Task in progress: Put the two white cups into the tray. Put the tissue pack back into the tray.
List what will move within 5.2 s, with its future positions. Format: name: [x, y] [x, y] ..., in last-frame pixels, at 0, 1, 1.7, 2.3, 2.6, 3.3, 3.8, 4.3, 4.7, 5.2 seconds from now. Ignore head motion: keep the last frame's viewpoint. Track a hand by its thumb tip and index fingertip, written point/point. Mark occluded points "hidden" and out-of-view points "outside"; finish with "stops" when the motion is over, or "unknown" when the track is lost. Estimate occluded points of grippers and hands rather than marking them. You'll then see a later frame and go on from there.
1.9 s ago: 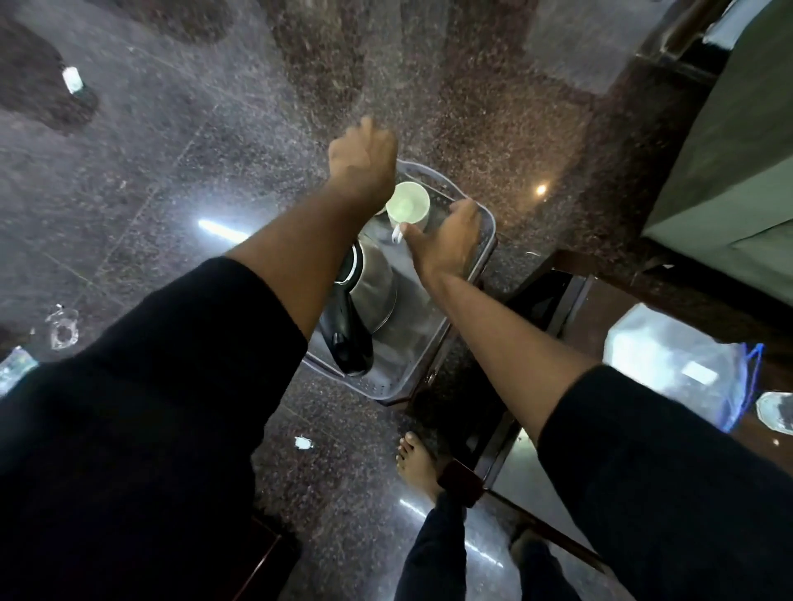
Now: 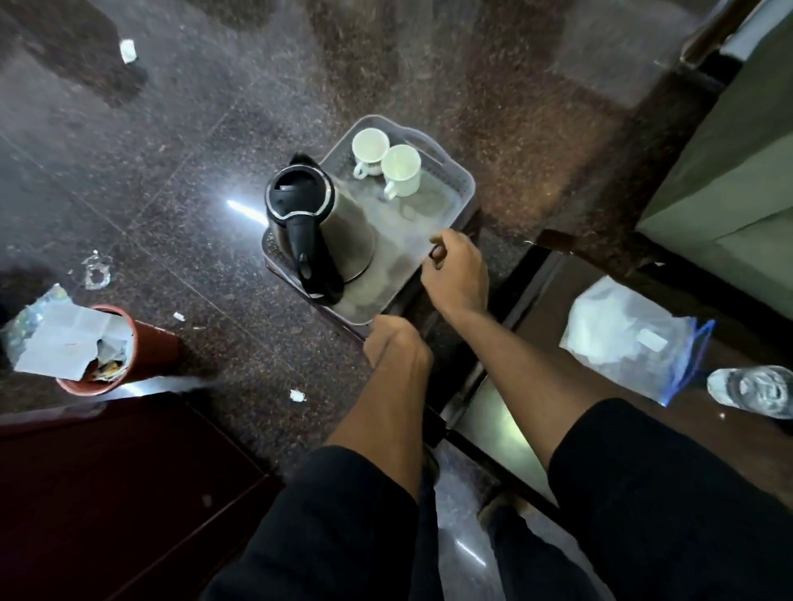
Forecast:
tissue pack in blue zip bag: [634, 340] [634, 340] [634, 340] [637, 357] [635, 353] [619, 351] [620, 345] [614, 332] [609, 324] [605, 300]
left hand: [381, 317]/[392, 322] [770, 469]/[754, 469] [671, 405]/[660, 355] [603, 368]/[613, 321] [663, 357]/[652, 349] [644, 341]/[627, 340] [645, 315]/[622, 315] [622, 317]/[606, 302] [601, 324]/[583, 296] [594, 297]/[578, 292]
right hand: [425, 259]/[431, 244] [771, 515]/[762, 505] [673, 379]/[688, 378] [668, 384]/[683, 390] [668, 368]/[684, 365] [653, 346]/[649, 318] [649, 342]/[645, 337] [623, 355]/[629, 333] [599, 338]/[640, 309] [616, 315]/[630, 312]

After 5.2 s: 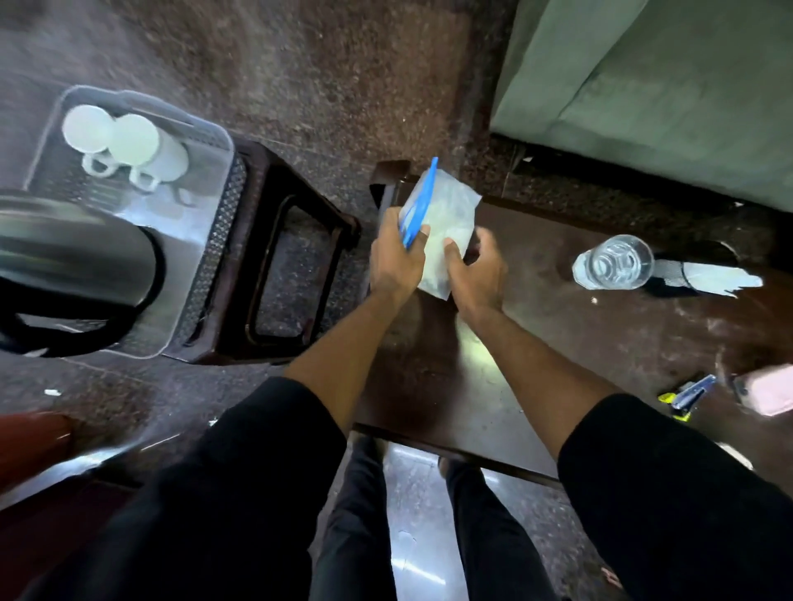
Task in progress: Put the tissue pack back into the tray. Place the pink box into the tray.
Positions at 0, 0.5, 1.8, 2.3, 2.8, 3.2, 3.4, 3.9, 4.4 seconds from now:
tissue pack in blue zip bag: [437, 228] [192, 172] [193, 199] [195, 186] [191, 204] stops
pink box: [768, 389] [768, 389] [768, 389] [768, 389] [768, 389] [768, 389] [768, 389] [768, 389] [785, 404]
pink box: [736, 455] [736, 455] [736, 455] [736, 455] [736, 455] [736, 455] [736, 455] [739, 466] [785, 449]
left hand: [423, 229]/[408, 228] [191, 210]/[190, 186] [171, 230]/[172, 212] [188, 219]/[184, 199] [319, 228]/[332, 207] [577, 338]/[601, 330] [663, 387]/[679, 383] [762, 437]/[778, 423] [769, 413]/[790, 372]
right hand: [451, 241]/[469, 231] [217, 207]/[230, 206] [209, 181]/[199, 153] [212, 151]/[206, 144] [344, 212]/[352, 196] [577, 340]/[582, 336] [664, 387]/[665, 386] [717, 455]/[750, 466] [751, 443]/outside

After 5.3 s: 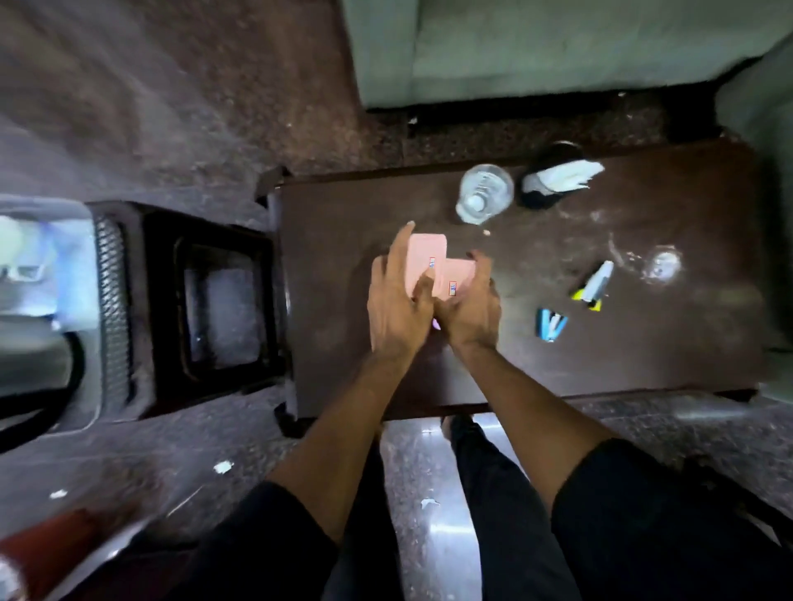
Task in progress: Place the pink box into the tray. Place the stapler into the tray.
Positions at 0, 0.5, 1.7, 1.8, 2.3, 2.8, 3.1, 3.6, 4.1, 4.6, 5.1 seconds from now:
pink box: [426, 261] [116, 259] [74, 273] stops
pink box: [456, 279] [185, 246] [43, 236] [51, 233] [56, 233] [70, 232] stops
grey and yellow stapler: [593, 285] [593, 285] [593, 285] [593, 285] [593, 285] [593, 285] [593, 285] [593, 285] [600, 277] [483, 277] [141, 252]
small blue stapler: [551, 325] [551, 325] [551, 325] [551, 325] [551, 325] [551, 325] [551, 325] [555, 313] [558, 302] [465, 265] [85, 283]
left hand: [429, 270]/[405, 224] [108, 276]/[47, 248] [61, 282]/[49, 296] [59, 283]/[35, 290] [50, 285]/[23, 269] [202, 253]/[210, 237] [417, 276]/[428, 270] [572, 319]/[549, 298] [564, 310]/[538, 285] [477, 265]/[459, 255] [89, 277]/[69, 267]
right hand: [428, 285]/[468, 257] [178, 254]/[182, 212] [57, 256]/[41, 236] [73, 250]/[56, 237] [73, 249]/[69, 235] [236, 248]/[244, 238] [426, 283]/[427, 287] [602, 303]/[602, 301] [589, 289]/[620, 280] [470, 293]/[481, 292] [125, 277]/[143, 273]

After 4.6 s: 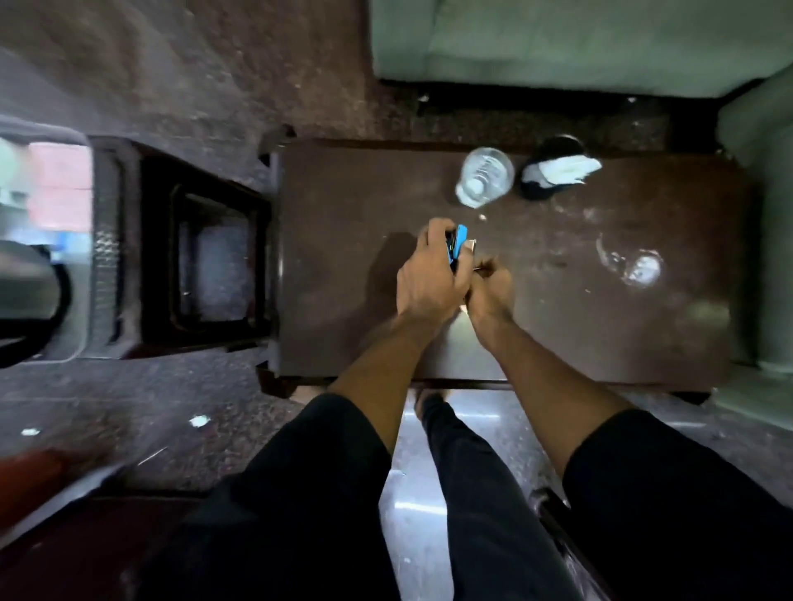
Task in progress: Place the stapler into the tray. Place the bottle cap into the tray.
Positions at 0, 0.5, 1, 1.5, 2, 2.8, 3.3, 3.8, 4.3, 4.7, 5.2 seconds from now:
grey and yellow stapler: [472, 257] [141, 190] [24, 237] [78, 270] [86, 271] [88, 259] [84, 271] stops
small blue stapler: [456, 242] [86, 212] [38, 272] hidden hidden hidden [86, 311] stops
small bottle with purple cap: [432, 299] [432, 299] [432, 299] [432, 299] [432, 299] [432, 299] [432, 299] [432, 301] [363, 282] [300, 265] outside
small bottle with cream cap: [473, 307] [473, 307] [473, 307] [473, 307] [473, 307] [473, 307] [473, 307] [469, 308] [456, 300] [317, 252] outside
left hand: [468, 243]/[452, 231] [88, 207]/[68, 194] [44, 279]/[2, 262] [54, 323]/[73, 310] [58, 321]/[72, 309] [53, 296]/[54, 279] [210, 241]/[220, 232] [424, 316]/[434, 296] [420, 317]/[424, 296] [286, 275]/[290, 260] outside
right hand: [458, 270]/[468, 270] [123, 212]/[141, 212] [30, 244]/[10, 238] [67, 272]/[60, 261] [73, 252]/[72, 246] [80, 247]/[75, 246] [249, 237]/[256, 238] [465, 315]/[465, 299] [457, 307]/[451, 293] [314, 260]/[306, 255] outside

